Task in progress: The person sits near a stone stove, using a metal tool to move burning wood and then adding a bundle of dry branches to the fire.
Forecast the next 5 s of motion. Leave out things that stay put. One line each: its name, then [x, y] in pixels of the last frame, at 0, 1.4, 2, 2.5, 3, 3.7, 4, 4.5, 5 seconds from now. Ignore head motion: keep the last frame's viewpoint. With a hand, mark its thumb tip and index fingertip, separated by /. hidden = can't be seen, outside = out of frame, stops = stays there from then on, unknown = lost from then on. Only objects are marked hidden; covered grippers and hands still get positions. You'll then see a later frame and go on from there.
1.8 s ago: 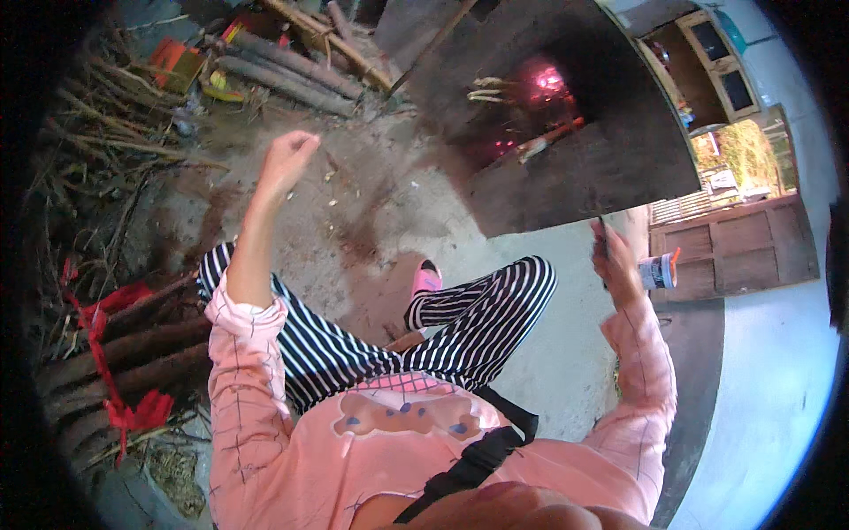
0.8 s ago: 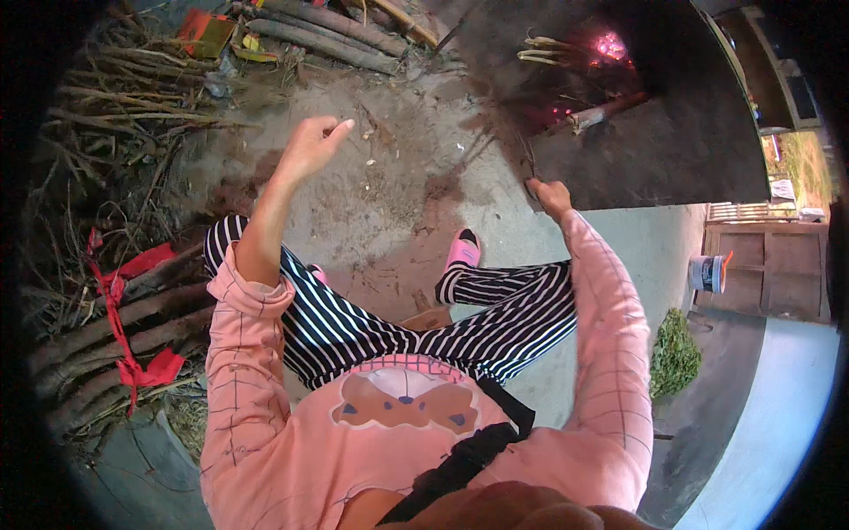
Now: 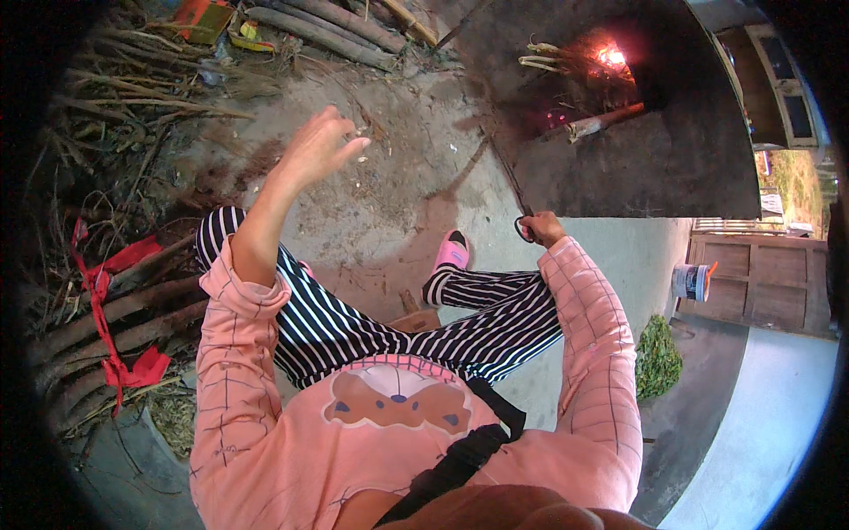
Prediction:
long black metal fire tongs: [511, 183] [636, 250] [532, 208] [550, 184] [545, 185] [546, 184] [537, 190] [526, 190] [526, 190]
left hand: [363, 144]/[347, 137] [349, 156]/[345, 147] [357, 145]/[351, 139] [346, 167]/[355, 155] [352, 171]/[330, 172] [348, 196]/[334, 184] [336, 193]/[331, 180] [327, 146]/[309, 151] [189, 148]/[191, 154]
right hand: [519, 219]/[524, 227] [634, 300]/[620, 304] [578, 222]/[576, 215] [600, 176]/[599, 176] [603, 170]/[596, 161] [607, 170]/[606, 165] [598, 171]/[601, 164] [537, 196]/[530, 210] [466, 217]/[463, 207]

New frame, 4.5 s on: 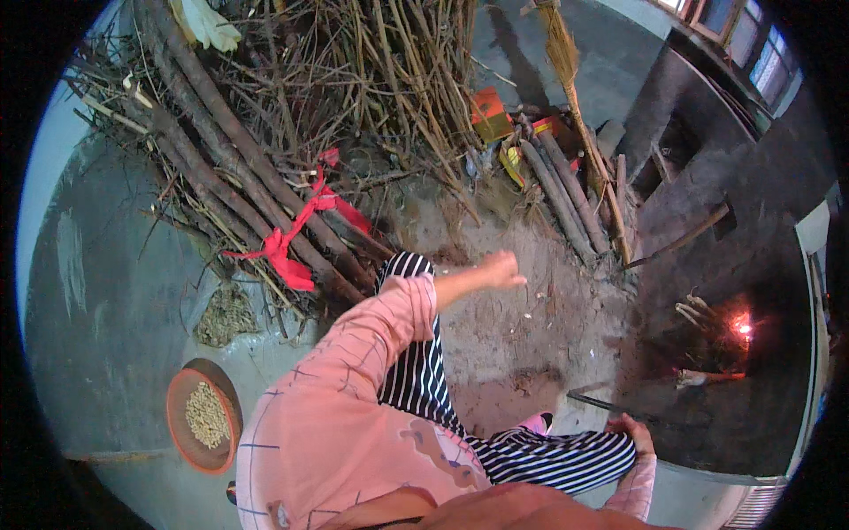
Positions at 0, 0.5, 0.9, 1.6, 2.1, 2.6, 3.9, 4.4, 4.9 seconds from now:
bundle of long thin dry branches: hidden hidden hidden [491, 95] [559, 94] [552, 142] [561, 153] [570, 122] [563, 152]
left hand: [521, 284]/[508, 278] [437, 202]/[433, 207] [427, 111]/[397, 94] [509, 12]/[511, 18] [578, 18]/[575, 21] [486, 79]/[487, 81] [505, 178]/[518, 199] [471, 124]/[468, 132] [505, 162]/[498, 158]
right hand: [626, 414]/[613, 423] [577, 386]/[580, 378] [550, 347]/[551, 340] [546, 339]/[549, 325] [556, 243]/[598, 220] [541, 169]/[543, 174] [568, 221]/[571, 237] [571, 176]/[580, 193] [578, 246]/[581, 257]

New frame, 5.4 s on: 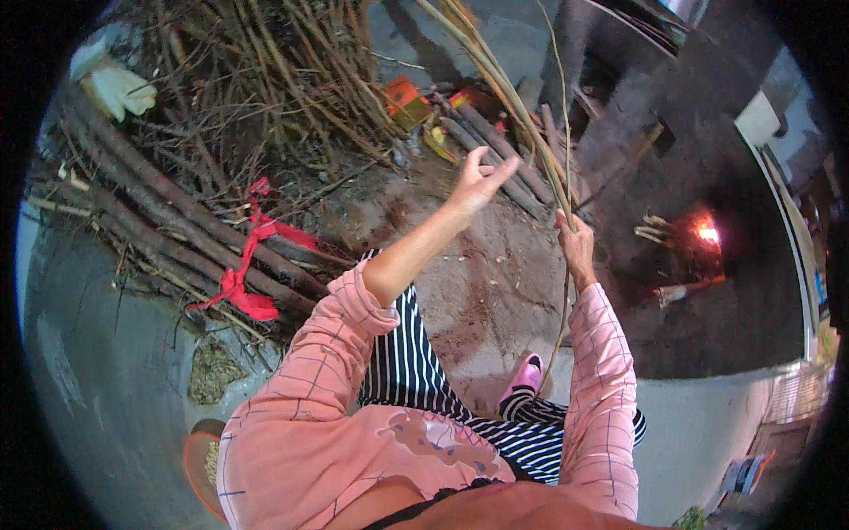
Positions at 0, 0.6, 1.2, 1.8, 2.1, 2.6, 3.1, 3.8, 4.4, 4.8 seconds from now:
bundle of long thin dry branches: [544, 152] [567, 203] [524, 209] [530, 222] [540, 218] [561, 136] [650, 301] [618, 324] [587, 332] [588, 335]
left hand: [516, 162]/[483, 149] [604, 170]/[593, 154] [548, 198]/[548, 189] [567, 225]/[561, 201] [571, 230]/[565, 215] [572, 176]/[556, 197] [609, 292]/[599, 289] [590, 277]/[607, 266] [533, 251]/[542, 246] [527, 258]/[531, 254]
right hand: [559, 213]/[557, 230] [541, 213]/[536, 212] [515, 254]/[514, 247] [515, 304]/[520, 291] [514, 301]/[528, 278] [534, 268]/[547, 264] [680, 332]/[689, 306] [656, 403]/[664, 404] [633, 418]/[639, 416] [638, 425]/[643, 421]

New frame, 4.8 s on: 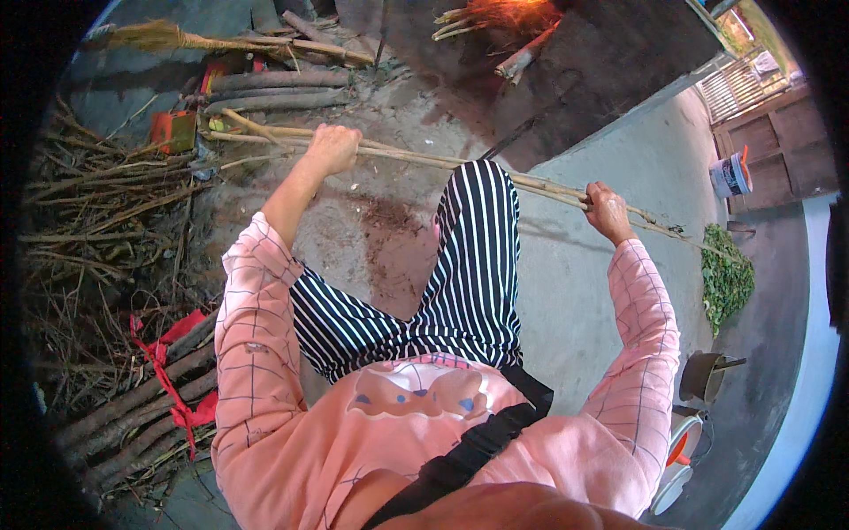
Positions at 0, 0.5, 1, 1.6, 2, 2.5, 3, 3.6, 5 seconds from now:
bundle of long thin dry branches: [464, 166] [496, 168] [500, 166] [502, 170] [496, 173] [493, 175] outside [162, 13] [103, 220]
left hand: [347, 153]/[349, 145] [347, 153]/[353, 139] [366, 158]/[372, 149] [384, 183]/[390, 174] [391, 199]/[395, 191] [402, 226]/[384, 222] [363, 83]/[345, 95] [172, 5]/[192, 24] [133, 182]/[117, 183]
right hand: [589, 205]/[590, 199] [590, 213]/[596, 210] [600, 224]/[608, 222] [602, 256]/[611, 261] [581, 273]/[589, 281] [586, 267]/[594, 275] [617, 146]/[629, 158] unknown

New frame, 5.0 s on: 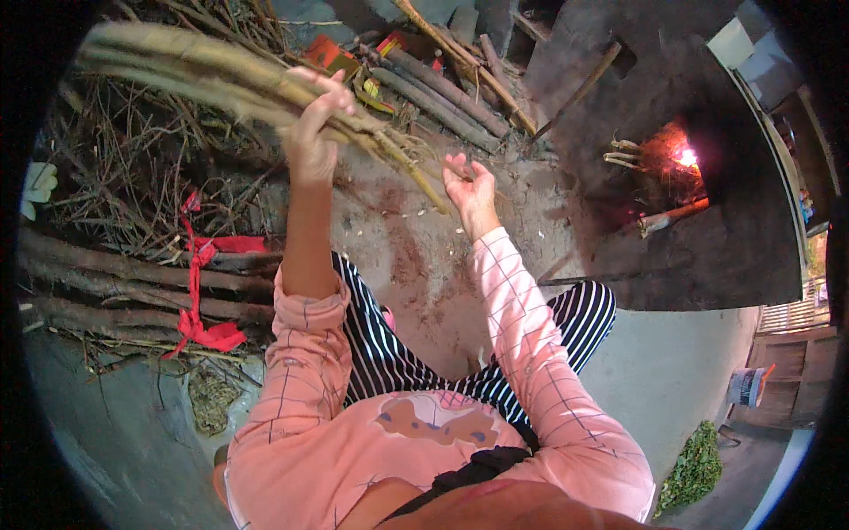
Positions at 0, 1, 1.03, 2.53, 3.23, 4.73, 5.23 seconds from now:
bundle of long thin dry branches: [272, 95] [350, 110] [352, 110] [447, 123] [487, 147] [481, 122] [500, 154]
left hand: [331, 93]/[312, 76] [371, 98]/[362, 102] [374, 98]/[365, 103] [470, 131]/[470, 125] [516, 143]/[495, 131] [432, 47]/[459, 68] [464, 80]/[491, 101]
right hand: [474, 162]/[464, 164] [512, 146]/[527, 143] [513, 148]/[528, 145] [465, 218]/[502, 181] [482, 215]/[497, 205] [507, 245]/[510, 223] [498, 243]/[496, 222]

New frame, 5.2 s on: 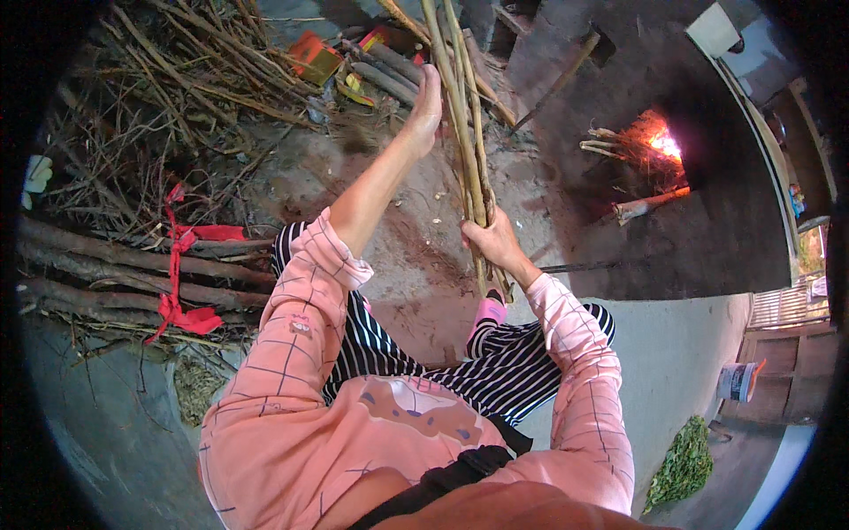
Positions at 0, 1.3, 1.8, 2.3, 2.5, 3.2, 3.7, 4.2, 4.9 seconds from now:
bundle of long thin dry branches: [467, 139] [548, 219] [571, 210] [589, 226] [590, 223] [613, 221] [644, 206] [661, 184] [671, 192]
left hand: [427, 67]/[458, 88] [473, 132]/[473, 135] [483, 137]/[478, 137] [474, 135]/[472, 127] [470, 133]/[468, 124] [488, 119]/[481, 107] [490, 114]/[485, 106] [489, 115]/[486, 105] [484, 130]/[481, 106]
right hand: [465, 227]/[464, 207] [520, 243]/[524, 235] [564, 213]/[561, 208] [588, 226]/[579, 221] [591, 221]/[578, 221] [599, 207]/[594, 220] [606, 203]/[609, 210] [608, 184]/[611, 190] [644, 171]/[646, 178]

